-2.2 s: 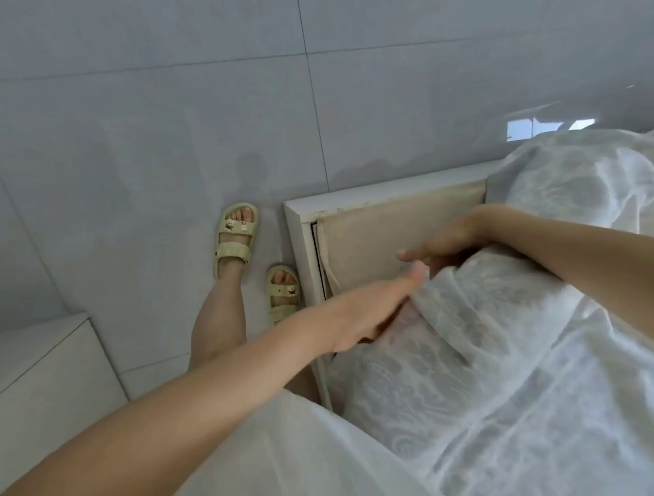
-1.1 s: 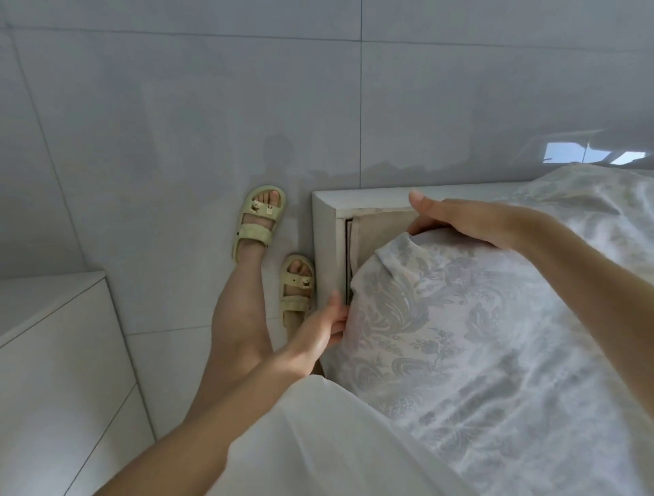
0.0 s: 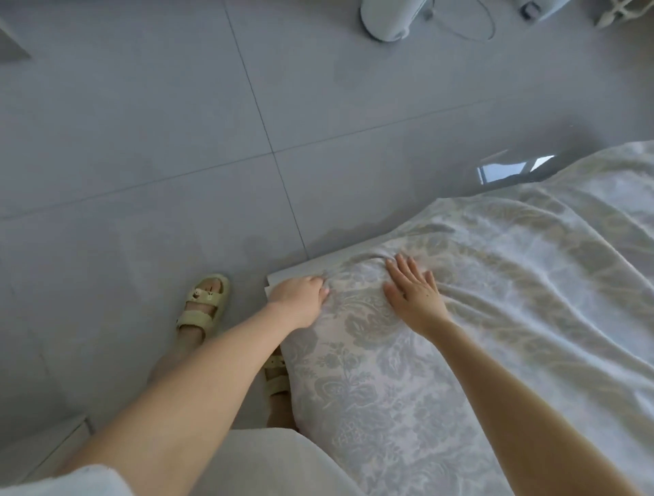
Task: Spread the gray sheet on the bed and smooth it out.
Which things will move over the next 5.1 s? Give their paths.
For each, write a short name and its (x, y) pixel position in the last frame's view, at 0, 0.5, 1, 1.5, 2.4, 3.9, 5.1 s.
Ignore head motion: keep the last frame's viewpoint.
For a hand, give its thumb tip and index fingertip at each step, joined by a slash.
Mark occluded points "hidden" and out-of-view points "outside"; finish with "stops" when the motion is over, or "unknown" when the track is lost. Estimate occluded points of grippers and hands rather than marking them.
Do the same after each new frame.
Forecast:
gray floral bed sheet: (490, 327) (529, 290) (537, 360) (537, 360) (537, 360) outside outside
left hand: (326, 281)/(322, 281) (337, 217)/(339, 221) (578, 3)/(554, 30) outside outside outside outside
right hand: (386, 282)/(388, 258) (386, 270)/(384, 259) (461, 224)/(453, 240) outside outside outside outside

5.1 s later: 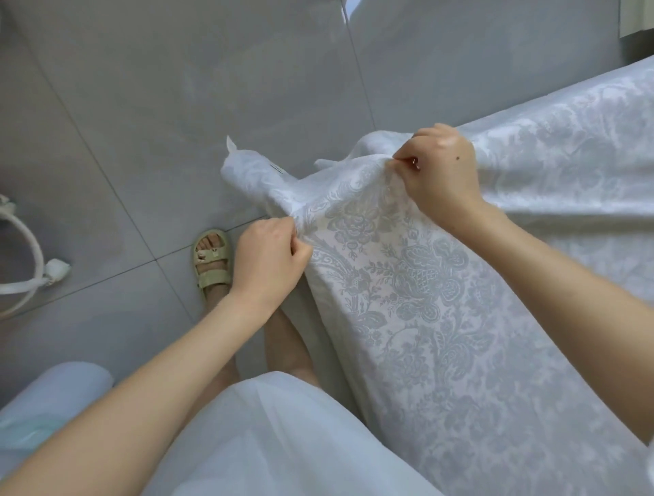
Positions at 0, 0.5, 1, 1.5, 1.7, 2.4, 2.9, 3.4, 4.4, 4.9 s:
gray floral bed sheet: (480, 286) (510, 256) (571, 235) (471, 259) (452, 255) (422, 261) (424, 271) (472, 288) (499, 289) (454, 279)
left hand: (290, 242)/(284, 252) (301, 208)/(292, 236) (307, 201)/(307, 204) (291, 196)/(292, 209) (295, 195)/(285, 207) (282, 220)/(299, 226) (292, 222)/(311, 215) (394, 239)/(415, 249) (365, 228)/(409, 237) (334, 201)/(382, 232)
right hand: (397, 161)/(402, 168) (373, 161)/(367, 149) (382, 165)/(388, 165) (386, 102)/(390, 111) (349, 177)/(366, 176) (306, 177)/(322, 205) (306, 195)/(338, 231) (395, 184)/(388, 247) (393, 217)/(420, 275) (362, 197)/(391, 207)

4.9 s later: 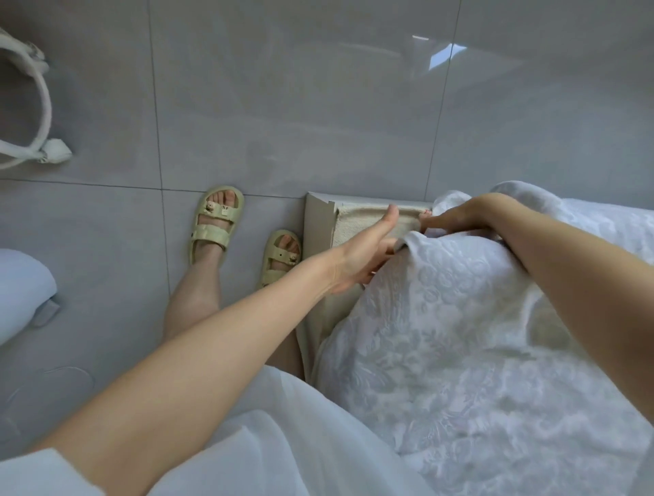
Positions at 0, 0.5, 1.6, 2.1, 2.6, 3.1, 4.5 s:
gray floral bed sheet: (490, 348) (482, 340) (528, 330) (511, 310) (512, 305) (502, 308) (519, 296)
left hand: (396, 205)/(425, 263) (313, 223)/(334, 258) (413, 179)/(405, 202) (442, 172)/(421, 215) (451, 172)/(427, 218) (439, 174)/(422, 203) (479, 194)/(455, 220)
right hand: (412, 218)/(434, 242) (430, 169)/(409, 191) (490, 181)/(483, 176) (487, 187)/(489, 188) (450, 180)/(446, 233) (462, 166)/(464, 187) (498, 193)/(486, 225)

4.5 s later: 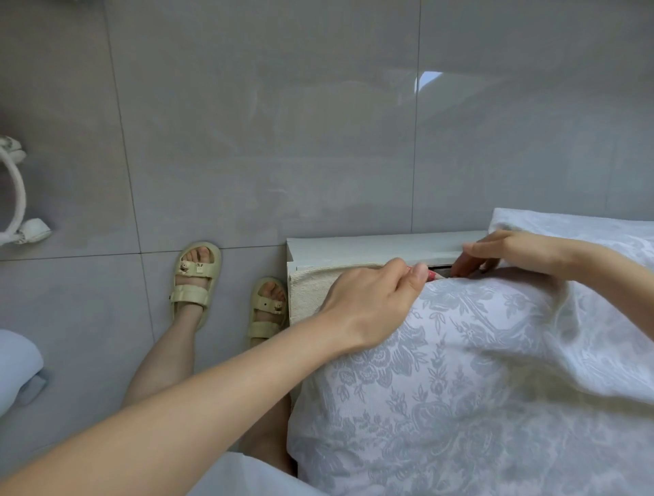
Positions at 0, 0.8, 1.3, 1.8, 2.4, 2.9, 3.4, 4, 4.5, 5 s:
gray floral bed sheet: (490, 368) (490, 367) (489, 360) (497, 363) (539, 348) (544, 317) (538, 311) (523, 313) (511, 357) (502, 413)
left hand: (422, 261)/(400, 291) (413, 264)/(401, 285) (406, 257)/(392, 278) (422, 225)/(426, 259) (446, 257)/(452, 309) (447, 269)/(440, 265) (429, 242)/(422, 243) (382, 271)/(351, 294) (341, 250)/(332, 277) (328, 244)/(333, 272)
right hand: (459, 243)/(451, 278) (457, 287)/(480, 288) (469, 224)/(476, 233) (480, 246)/(468, 254) (456, 243)/(455, 292) (484, 212)/(462, 273) (480, 208)/(461, 277) (445, 219)/(446, 255) (391, 244)/(408, 288) (369, 245)/(374, 278)

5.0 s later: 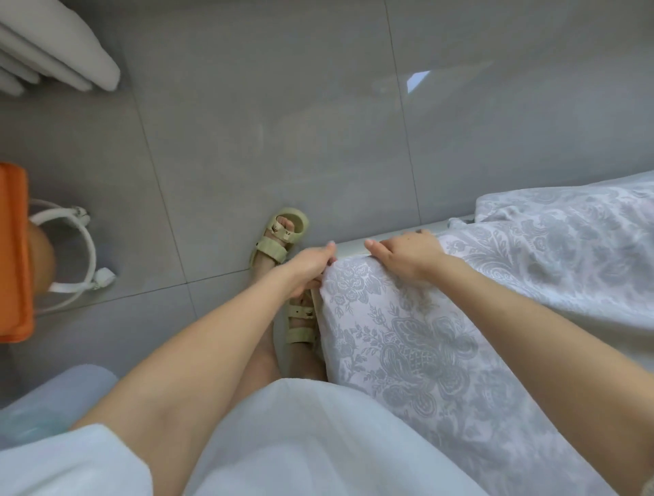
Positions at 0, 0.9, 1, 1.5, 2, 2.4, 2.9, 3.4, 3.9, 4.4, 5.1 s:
gray floral bed sheet: (490, 348) outside outside outside outside outside outside outside outside outside outside
right hand: (365, 235)/(376, 262) outside unknown

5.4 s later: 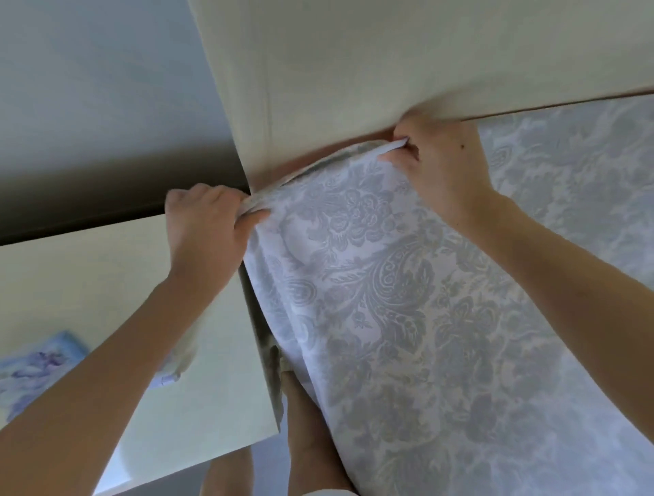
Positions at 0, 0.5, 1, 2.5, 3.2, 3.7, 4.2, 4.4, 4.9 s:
gray floral bed sheet: (460, 307) (447, 304) (458, 300) (441, 300) (521, 316) (540, 315) (551, 319) (553, 313) (548, 316)
left hand: (267, 200)/(239, 211) (258, 204)/(230, 191) (306, 206)/(309, 193) (278, 187)/(321, 195) (374, 169)/(401, 246) (371, 187)/(384, 217) (365, 167)/(398, 179) (362, 169)/(394, 180) (359, 174)/(392, 181)
right hand: (383, 146)/(404, 145) (373, 163)/(373, 150) (351, 194)/(338, 175) (350, 188)/(339, 183) (436, 180)/(419, 175) (405, 159)/(405, 154) (466, 122)/(452, 137) (570, 133)/(572, 165) (529, 152)/(554, 172)

